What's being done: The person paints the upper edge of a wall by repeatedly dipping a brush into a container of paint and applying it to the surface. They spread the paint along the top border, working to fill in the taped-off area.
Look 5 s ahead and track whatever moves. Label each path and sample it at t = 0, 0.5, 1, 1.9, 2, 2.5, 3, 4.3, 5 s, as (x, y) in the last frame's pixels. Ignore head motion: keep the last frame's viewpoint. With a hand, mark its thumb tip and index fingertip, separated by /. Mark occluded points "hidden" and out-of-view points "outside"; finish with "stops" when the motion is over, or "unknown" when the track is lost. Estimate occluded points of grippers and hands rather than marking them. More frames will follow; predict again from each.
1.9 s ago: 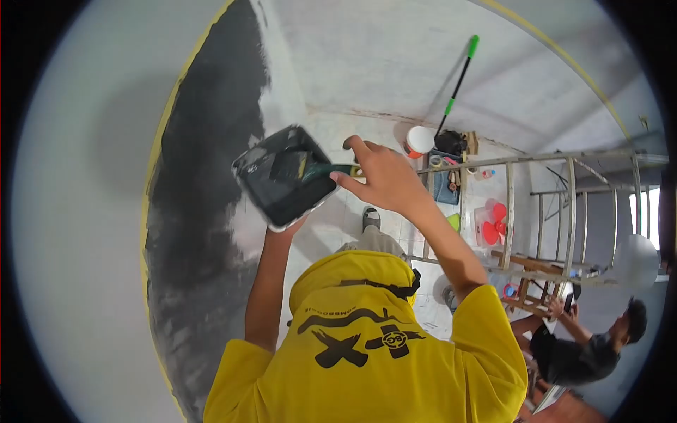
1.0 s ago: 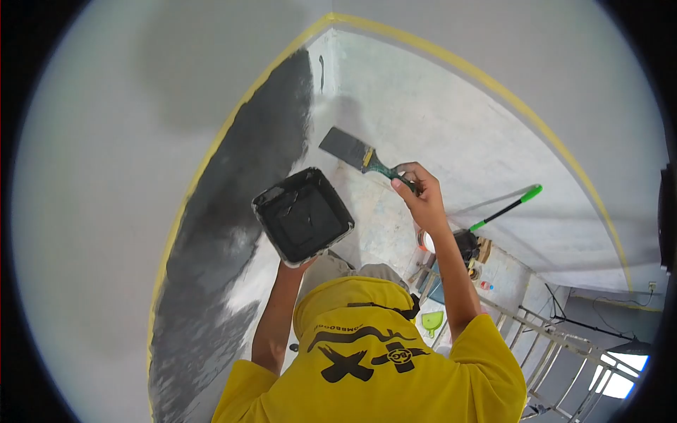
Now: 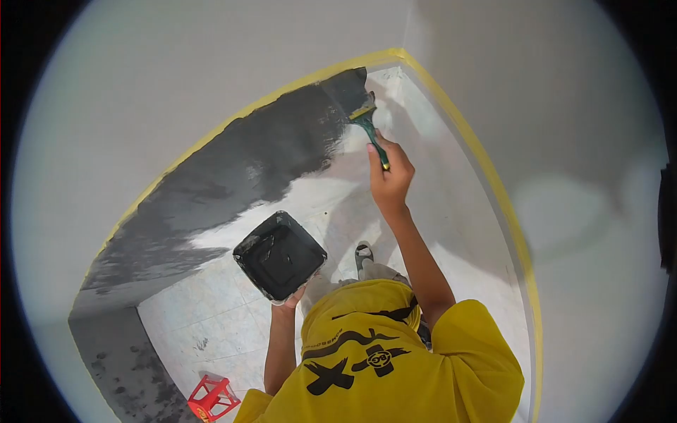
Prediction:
green-handled paintbrush: (363, 114) (348, 133) (377, 138) (373, 130) (369, 147) (396, 105) (371, 159) (353, 119) (319, 125)
right hand: (371, 150)/(376, 138) (361, 159)/(364, 150) (384, 162)/(387, 159) (381, 152)/(385, 152) (377, 163)/(381, 164) (405, 133)/(412, 134) (378, 166)/(384, 167) (368, 149)/(376, 151) (339, 155)/(346, 155)

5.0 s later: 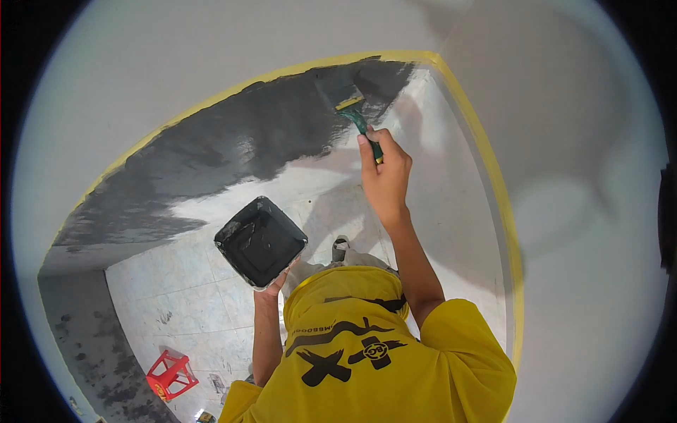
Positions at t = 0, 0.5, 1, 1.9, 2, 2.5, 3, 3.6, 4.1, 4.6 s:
green-handled paintbrush: (350, 107) (337, 108) (416, 101) (384, 150) (407, 138) (407, 111) (363, 165) (400, 105) (402, 100) (394, 103)
right hand: (363, 139)/(369, 140) (357, 139)/(364, 142) (419, 134)/(422, 140) (397, 169)/(401, 173) (412, 165)/(415, 170) (413, 138)/(417, 145) (371, 171)/(377, 172) (408, 132)/(411, 138) (413, 125)/(416, 132) (408, 125)/(401, 139)

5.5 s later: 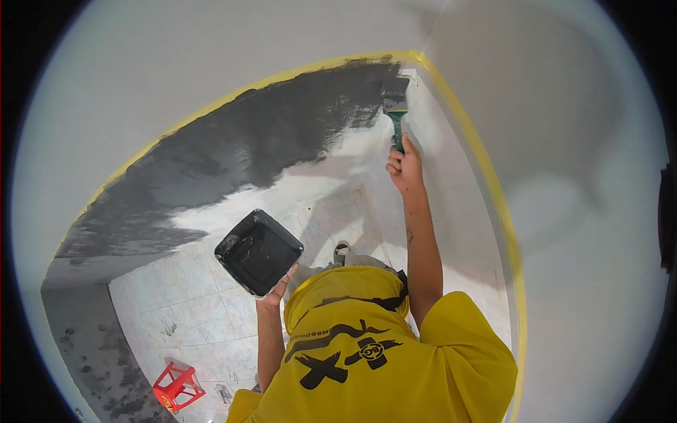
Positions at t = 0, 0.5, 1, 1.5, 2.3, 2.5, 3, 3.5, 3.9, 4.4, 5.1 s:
square plastic paint container: (259, 253) (259, 260) (228, 286) (241, 277) (244, 264) (245, 260) (247, 253) stops
green-handled paintbrush: (396, 113) (360, 176) (261, 213) (243, 268) (391, 128) (418, 113) (423, 112) (416, 119) (405, 133) (416, 113) (392, 138)
left hand: (252, 261)/(269, 246) (234, 270)/(247, 251) (207, 314)/(210, 281) (209, 310)/(218, 271) unknown
right hand: (406, 133)/(401, 147) (373, 182)/(369, 190) (288, 212)/(287, 209) (271, 259)/(264, 251) (405, 156)/(408, 167) (423, 139)/(425, 146) (428, 139)/(430, 143) (423, 142)/(427, 150) (412, 146)/(418, 152) (423, 135)/(426, 139) (403, 150)/(409, 154)

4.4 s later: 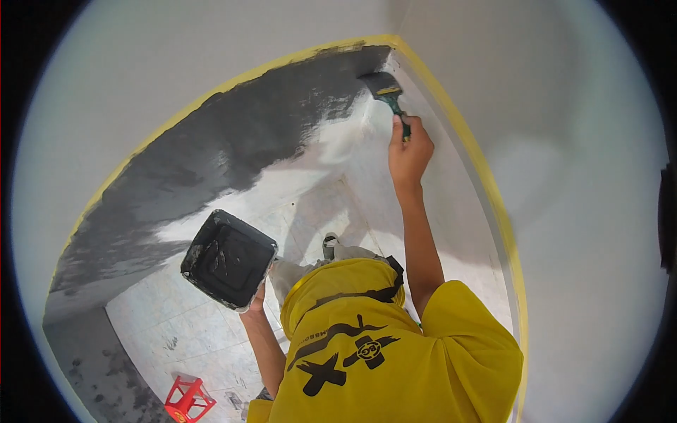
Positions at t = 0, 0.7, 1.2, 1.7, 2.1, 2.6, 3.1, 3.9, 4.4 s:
green-handled paintbrush: (388, 95) (367, 124) (370, 93) (376, 83) (369, 89) (371, 85) (373, 91) (391, 85) (389, 85)
right hand: (398, 117)/(402, 121) (379, 135)/(386, 140) (380, 119)/(387, 127) (391, 107)/(398, 116) (385, 109)/(392, 118) (386, 108)/(394, 115) (397, 109)/(390, 122) (407, 109)/(394, 121) (405, 110)/(394, 122)

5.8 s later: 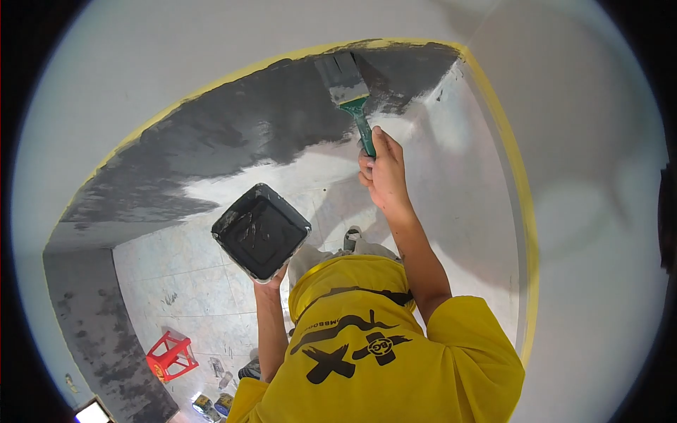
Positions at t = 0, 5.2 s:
green-handled paintbrush: (352, 103) (428, 103)
right hand: (375, 127)/(371, 146) (429, 130)/(434, 136)

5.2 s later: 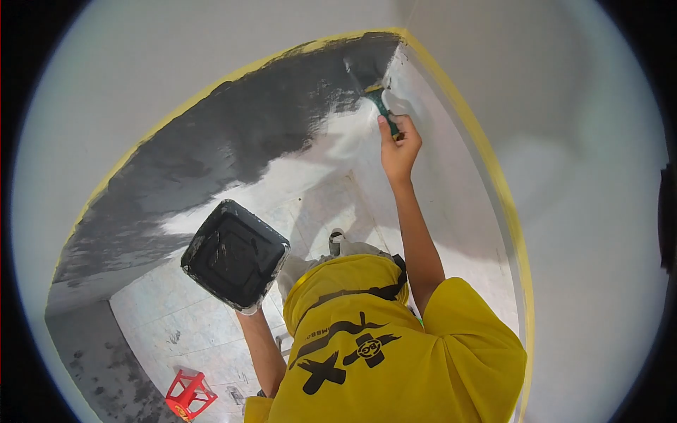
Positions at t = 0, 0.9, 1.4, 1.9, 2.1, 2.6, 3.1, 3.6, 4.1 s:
square plastic paint container: hidden hidden (254, 238) (241, 232) (241, 223) (245, 214) (241, 226) (244, 236) (244, 241)
green-handled paintbrush: (374, 93) (329, 173) (291, 241) (305, 222) (308, 215) (346, 131) (339, 146) (341, 106) (342, 140)
right hand: (381, 121)/(388, 125) (345, 184)/(353, 184) (315, 242)/(319, 235) (335, 227)/(341, 223) (338, 222)/(346, 220) (362, 160)/(367, 166) (348, 160)/(355, 162) (353, 137)/(355, 140) (349, 153)/(346, 164)

